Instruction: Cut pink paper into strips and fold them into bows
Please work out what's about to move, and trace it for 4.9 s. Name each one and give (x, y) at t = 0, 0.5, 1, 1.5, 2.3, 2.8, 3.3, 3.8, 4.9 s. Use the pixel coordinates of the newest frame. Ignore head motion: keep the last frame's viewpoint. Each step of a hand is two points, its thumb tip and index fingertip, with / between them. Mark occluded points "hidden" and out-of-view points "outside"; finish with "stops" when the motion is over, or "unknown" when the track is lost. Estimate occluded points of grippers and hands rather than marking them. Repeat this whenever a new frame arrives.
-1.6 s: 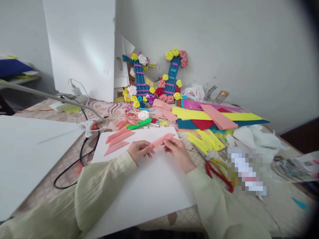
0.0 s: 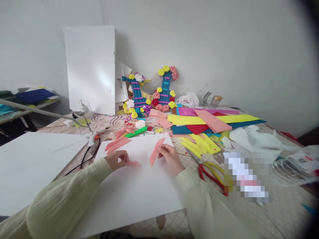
folded pink paper strip: (157, 152) (157, 151) (157, 152) (154, 152) (155, 152) (155, 162) stops
folded pink paper strip: (131, 163) (136, 161) (139, 146) (150, 147) (150, 149) (150, 144) (149, 143) (149, 143) (142, 142)
small pink paper square: (165, 123) (165, 123) (165, 123) (165, 123) (165, 123) (165, 123) (165, 123) (166, 122) (153, 143)
left hand: (125, 162)/(126, 163) (137, 164)/(134, 161) (141, 145)/(139, 148) (153, 146)/(150, 145) (151, 147)/(149, 147) (147, 142)/(147, 144) (149, 143)/(148, 145) (149, 143)/(148, 145) (142, 140)/(140, 142)
right hand: (159, 147)/(159, 152) (160, 146)/(160, 151) (159, 148)/(159, 152) (158, 148)/(157, 152) (158, 148)/(158, 154) (171, 131)/(173, 134) (168, 123)/(170, 121) (170, 118)/(171, 117) (156, 143)/(156, 143)

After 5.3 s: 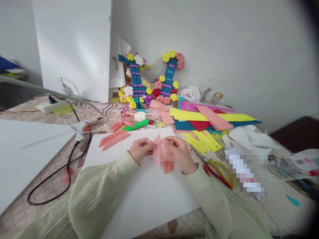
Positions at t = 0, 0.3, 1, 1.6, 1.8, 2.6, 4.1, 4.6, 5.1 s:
folded pink paper strip: (157, 148) (159, 150) (160, 151) (161, 153) (161, 153) (158, 149) (168, 147) (165, 116) hidden
small pink paper square: (167, 150) (170, 151) (171, 153) (171, 153) (171, 155) (169, 150) (179, 147) (174, 115) (167, 118)
left hand: (158, 146)/(152, 147) (160, 148)/(154, 148) (161, 148)/(156, 148) (162, 150)/(159, 147) (162, 150)/(161, 148) (160, 147)/(157, 147) (159, 145)/(158, 146) (159, 153)/(160, 156) (157, 155)/(160, 156)
right hand: (165, 141)/(163, 142) (170, 137)/(168, 139) (168, 145)/(168, 139) (167, 147)/(167, 145) (169, 145)/(167, 145) (168, 146)/(167, 147) (176, 140)/(173, 140) (176, 109)/(175, 108) (171, 109)/(172, 107)

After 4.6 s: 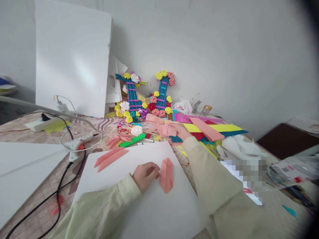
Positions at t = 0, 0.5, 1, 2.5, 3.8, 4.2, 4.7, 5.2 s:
folded pink paper strip: (167, 175) (167, 175) (168, 175) (166, 179) (164, 176) (165, 177) (165, 173) (129, 165)
small pink paper square: (170, 129) (164, 131) stops
left hand: (158, 170)/(160, 173) (156, 172)/(160, 172) (162, 180)/(167, 178) (162, 182)/(166, 180) (158, 176)/(162, 176) (161, 179)/(164, 173) (160, 172)/(161, 175) (119, 172)/(124, 163)
right hand: (172, 123)/(171, 122) (166, 122)/(168, 121) (175, 172)/(169, 169) (174, 182)/(169, 182) (169, 175)/(168, 172) (168, 178)/(166, 173) (168, 172)/(166, 169) (139, 156)/(139, 156)

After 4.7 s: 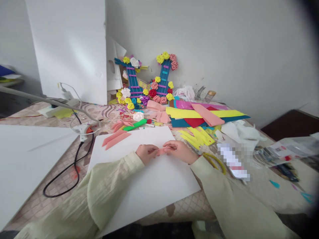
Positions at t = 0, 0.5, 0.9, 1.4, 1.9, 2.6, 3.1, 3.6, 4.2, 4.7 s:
folded pink paper strip: (162, 151) (131, 145) (126, 142) (122, 145) stops
green utility knife: (135, 125) (135, 125) (135, 125) (133, 127) (145, 125) (121, 139) (119, 140) (122, 142) stops
left hand: (158, 151)/(160, 153) (122, 148)/(126, 143) (120, 161)/(123, 150) (119, 161)/(122, 150) (118, 161)/(122, 150) (119, 161)/(123, 149) (119, 161)/(122, 149) (115, 160)/(119, 151) (113, 159)/(118, 150) (113, 158)/(120, 149)
right hand: (166, 151)/(164, 149) (140, 137)/(140, 138) (132, 136)/(132, 135) (140, 125)/(139, 120) (154, 126)/(147, 120) (127, 147)/(130, 143) (124, 148)/(127, 143) (153, 131)/(154, 133) (166, 137)/(166, 139) (197, 129)/(196, 132)

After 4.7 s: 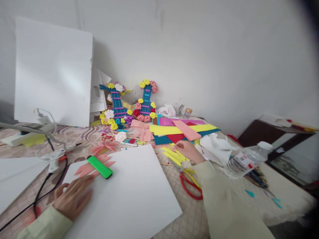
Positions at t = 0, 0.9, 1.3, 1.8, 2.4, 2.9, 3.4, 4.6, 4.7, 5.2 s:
large pink paper sheet: (186, 131) (186, 129) (175, 108) (132, 201) (134, 215) (127, 223) (131, 213) (110, 183) (109, 181) (155, 178)
left hand: (87, 189)/(96, 176) (88, 189)/(95, 176) (88, 189)/(95, 178) (66, 221)/(79, 204) outside/(105, 237) (90, 226)/(99, 223) (97, 215)/(97, 187) (34, 177)/(33, 170) (16, 155)/(19, 158) (126, 130)/(126, 131)
right hand: (175, 146)/(175, 149) (186, 135)/(188, 132) (189, 120)/(188, 119) (160, 215)/(152, 212) (163, 213)/(158, 214) (154, 215)/(149, 195) (150, 185)/(149, 190) (173, 182)/(169, 175) (174, 185)/(169, 177) (170, 180)/(166, 184)

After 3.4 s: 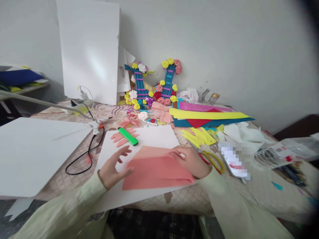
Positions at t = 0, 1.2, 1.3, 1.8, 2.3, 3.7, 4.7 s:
large pink paper sheet: (157, 169) (154, 135) (157, 130) (179, 150) (168, 168) (148, 176) (166, 183)
left hand: (131, 164)/(130, 146) (114, 110)/(108, 110) (111, 87)/(104, 96) (152, 106)/(151, 107) (152, 120)/(152, 118) (131, 142)/(129, 133) (108, 165)/(108, 157)
right hand: (172, 153)/(171, 158) (199, 150)/(194, 146) (201, 151)/(195, 146) (191, 152)/(187, 156) (191, 157)/(189, 153) (174, 212)/(175, 206) (203, 164)/(200, 165)

